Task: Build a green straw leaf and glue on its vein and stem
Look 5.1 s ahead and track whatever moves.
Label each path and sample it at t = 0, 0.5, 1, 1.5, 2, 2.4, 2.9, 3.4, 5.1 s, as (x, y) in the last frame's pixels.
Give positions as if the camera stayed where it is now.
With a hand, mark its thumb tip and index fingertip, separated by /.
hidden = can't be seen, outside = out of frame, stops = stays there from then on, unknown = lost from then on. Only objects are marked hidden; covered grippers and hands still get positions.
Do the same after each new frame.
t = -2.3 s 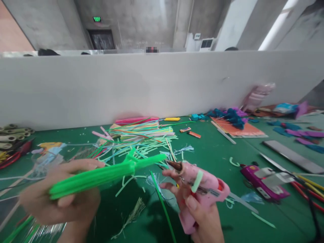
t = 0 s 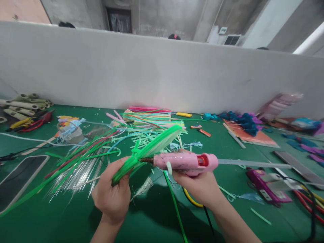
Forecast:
pink hot glue gun: (183, 162) (182, 161) (184, 160) (184, 159) (186, 157) (187, 157) (189, 154) (193, 152) (204, 153)
long green straw strip: (177, 209) (177, 209) (177, 209) (177, 209) (177, 209) (177, 209) (177, 209) (177, 209) (167, 178)
right hand: (172, 172)/(173, 172) (170, 170)/(156, 159) (171, 169)/(157, 159) (174, 167)/(159, 160) (175, 165)/(160, 157) (175, 164)/(163, 154) (177, 163)/(163, 152) (181, 161)/(177, 164) (168, 187)/(169, 188)

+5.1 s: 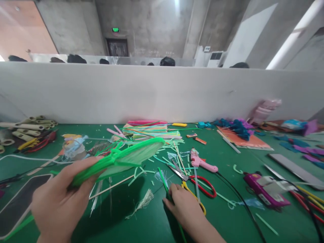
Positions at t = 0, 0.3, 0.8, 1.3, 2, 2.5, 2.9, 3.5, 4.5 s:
green straw leaf: hidden (136, 144) (140, 160) (138, 193) (140, 198) (143, 186) (143, 186) (143, 186) (140, 184)
pink hot glue gun: (199, 161) (199, 161) (199, 161) (198, 159) (204, 162) (199, 171) hidden hidden (180, 192)
long green straw strip: (167, 188) (174, 190) (182, 176) (198, 214) stops
right hand: (169, 197)/(170, 198) (181, 191)/(178, 194) (186, 182)/(182, 178) (203, 170)/(202, 160) (199, 166)/(201, 166) (192, 175)/(194, 178) unknown

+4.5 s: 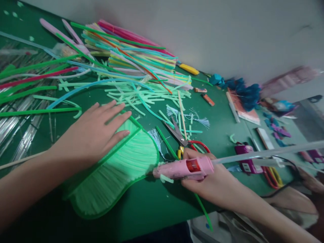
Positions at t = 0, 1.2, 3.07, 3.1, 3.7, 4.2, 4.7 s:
pink hot glue gun: (183, 169) (192, 164) hidden hidden (190, 147) (192, 151) (194, 155)

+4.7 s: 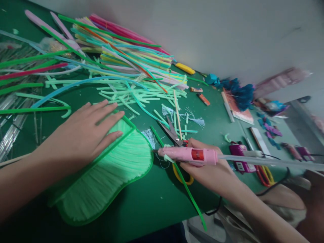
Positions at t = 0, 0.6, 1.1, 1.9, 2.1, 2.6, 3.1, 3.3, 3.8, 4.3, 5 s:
green straw leaf: (103, 172) (103, 172) (101, 166) (99, 163) (93, 172) hidden hidden hidden hidden hidden hidden
pink hot glue gun: (188, 155) (191, 164) (242, 145) (237, 143) stops
long green straw strip: (184, 182) (184, 182) (184, 182) (172, 152) (174, 144) hidden hidden hidden hidden hidden hidden
left hand: (121, 134)/(124, 114) (120, 133)/(123, 114) (108, 118)/(102, 98) (129, 132)/(127, 117) (126, 135)/(115, 121) unknown
right hand: (183, 159)/(191, 160) (184, 162)/(197, 169) (213, 143)/(216, 144) (171, 152)/(172, 152) (175, 149)/(172, 152) unknown

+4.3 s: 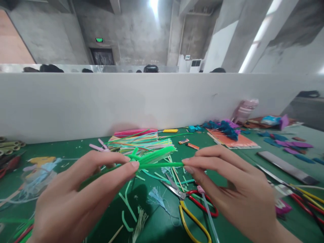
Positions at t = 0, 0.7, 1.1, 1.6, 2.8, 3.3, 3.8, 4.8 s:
green straw leaf: (134, 163) (133, 163) (133, 161) (130, 160) (126, 161) hidden hidden (130, 219)
long green straw strip: (172, 165) (170, 155) (170, 151) (166, 146) (164, 139) (166, 147) (155, 173) (154, 177)
left hand: (114, 172)/(134, 168) (106, 169)/(131, 169) (104, 170)/(130, 168) (103, 170)/(131, 165) (97, 179)/(126, 164) unknown
right hand: (193, 162)/(187, 165) (183, 154)/(182, 157) (180, 150)/(178, 153) (172, 147)/(171, 149) (166, 143)/(166, 143) (171, 157)/(165, 148) (163, 172)/(158, 174) (163, 178)/(157, 178)

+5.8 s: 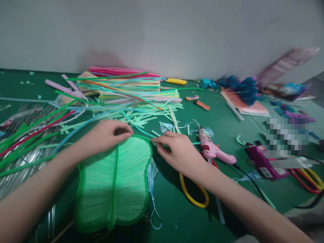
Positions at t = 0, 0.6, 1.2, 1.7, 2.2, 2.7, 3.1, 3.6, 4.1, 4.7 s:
left hand: (133, 134)/(132, 136) (135, 142)/(138, 135) (136, 146)/(144, 140) (137, 145)/(144, 139) (137, 145)/(143, 138) (137, 144)/(143, 138) (137, 144)/(143, 139) (137, 143)/(144, 136) (137, 144)/(144, 138) (137, 145)/(143, 139)
right hand: (159, 144)/(150, 142) (158, 147)/(149, 146) (156, 147)/(149, 145) (156, 148)/(149, 147) (157, 147)/(148, 148) (157, 147)/(148, 145) (157, 147)/(148, 145) (157, 143)/(150, 142) (156, 148)/(148, 145) (156, 147)/(148, 147)

